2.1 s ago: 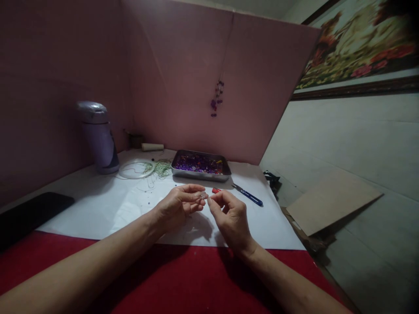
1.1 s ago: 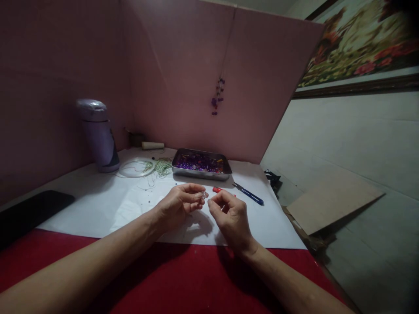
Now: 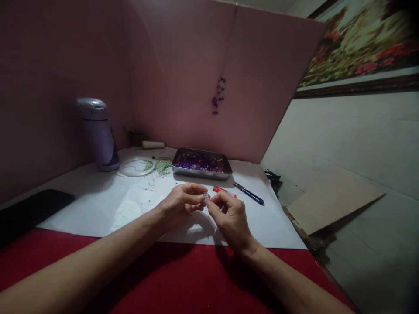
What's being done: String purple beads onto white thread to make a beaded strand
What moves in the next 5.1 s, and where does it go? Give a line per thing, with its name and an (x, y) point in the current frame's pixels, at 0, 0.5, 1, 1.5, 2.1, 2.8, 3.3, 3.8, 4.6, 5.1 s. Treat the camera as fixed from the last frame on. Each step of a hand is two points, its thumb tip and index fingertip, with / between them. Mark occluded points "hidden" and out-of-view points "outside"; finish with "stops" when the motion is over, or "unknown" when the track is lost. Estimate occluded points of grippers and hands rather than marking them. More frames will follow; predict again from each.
left hand: (208, 199)/(207, 191) (206, 199)/(206, 194) (207, 199)/(206, 193) (206, 199)/(206, 191) (207, 203)/(207, 189) (207, 206)/(210, 198) (208, 208)/(208, 207) (208, 208)/(210, 199) (211, 199)/(209, 194) (207, 193)/(207, 190)
right hand: (209, 201)/(211, 211) (208, 199)/(209, 209) (208, 198)/(209, 208) (208, 199)/(210, 207) (205, 203)/(204, 203) (219, 193)/(218, 198) (211, 192)/(215, 199) (215, 188)/(215, 191) (212, 190)/(214, 196) (213, 190)/(216, 197)

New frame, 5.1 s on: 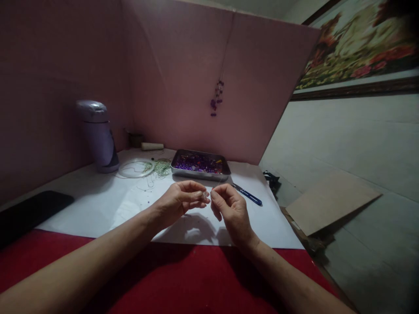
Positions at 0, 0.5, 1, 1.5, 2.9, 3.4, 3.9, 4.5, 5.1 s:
right hand: (211, 191)/(214, 197) (212, 193)/(215, 198) (209, 201)/(211, 203) (207, 199)/(207, 203) (206, 199)/(209, 204) (205, 202)/(209, 209) (204, 202)/(208, 209) (205, 202)/(209, 210) (204, 198)/(207, 206)

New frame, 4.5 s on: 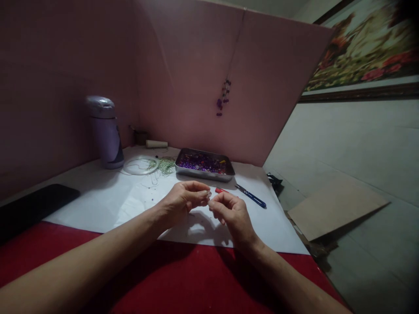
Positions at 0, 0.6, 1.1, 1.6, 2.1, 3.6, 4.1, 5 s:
right hand: (210, 201)/(214, 209) (209, 198)/(212, 206) (210, 197)/(215, 200) (223, 194)/(219, 193) (211, 198)/(211, 197) (227, 191)/(223, 194) (216, 197)/(217, 205) (212, 199)/(214, 206)

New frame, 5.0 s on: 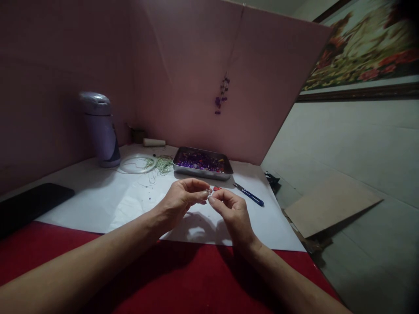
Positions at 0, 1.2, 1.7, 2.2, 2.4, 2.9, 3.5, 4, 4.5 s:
right hand: (210, 197)/(212, 205) (210, 198)/(213, 206) (211, 201)/(214, 209) (210, 197)/(213, 207) (209, 196)/(211, 204) (208, 194)/(218, 194) (210, 193)/(215, 192) (205, 196)/(206, 207) (214, 191)/(211, 193)

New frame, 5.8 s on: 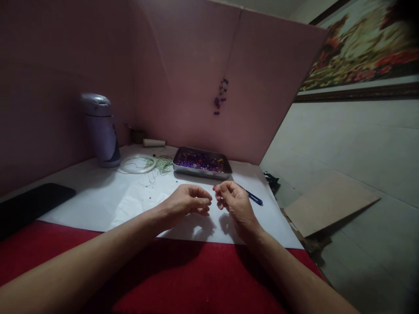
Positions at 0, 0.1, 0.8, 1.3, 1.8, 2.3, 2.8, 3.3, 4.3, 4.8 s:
small pale bead cluster on thin thread: (210, 201) (210, 202) (219, 198) (209, 196) (206, 198) (207, 198) (205, 202) stops
left hand: (214, 202)/(212, 200) (214, 203)/(212, 201) (212, 197)/(211, 197) (209, 189)/(207, 192) (208, 194)/(204, 196) (206, 194)/(203, 195) (208, 190)/(211, 188) (202, 195)/(206, 201) (204, 192)/(207, 195) (204, 195)/(207, 197)
right hand: (220, 182)/(219, 190) (220, 183)/(217, 190) (223, 181)/(219, 187) (211, 190)/(211, 203) (213, 192)/(209, 198) (214, 190)/(211, 198) (206, 198)/(208, 204) (207, 196)/(211, 199) stops

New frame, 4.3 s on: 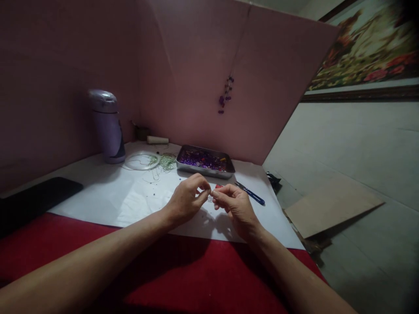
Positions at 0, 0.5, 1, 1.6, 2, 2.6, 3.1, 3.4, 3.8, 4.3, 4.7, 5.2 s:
small pale bead cluster on thin thread: (213, 200) (211, 200) (213, 195) (214, 196) (213, 199) (212, 190) (211, 197) (211, 200) (212, 200) (210, 199) (209, 200) (213, 199)
left hand: (208, 191)/(210, 193) (207, 193)/(210, 195) (216, 197)/(214, 189) (218, 192)/(219, 188) (218, 192)/(216, 196) (209, 183)/(211, 183) (212, 188)/(207, 189) (213, 192)/(208, 192) (212, 192)/(207, 191) (210, 188)/(209, 190) (210, 189)/(217, 191) (210, 189)/(211, 195)

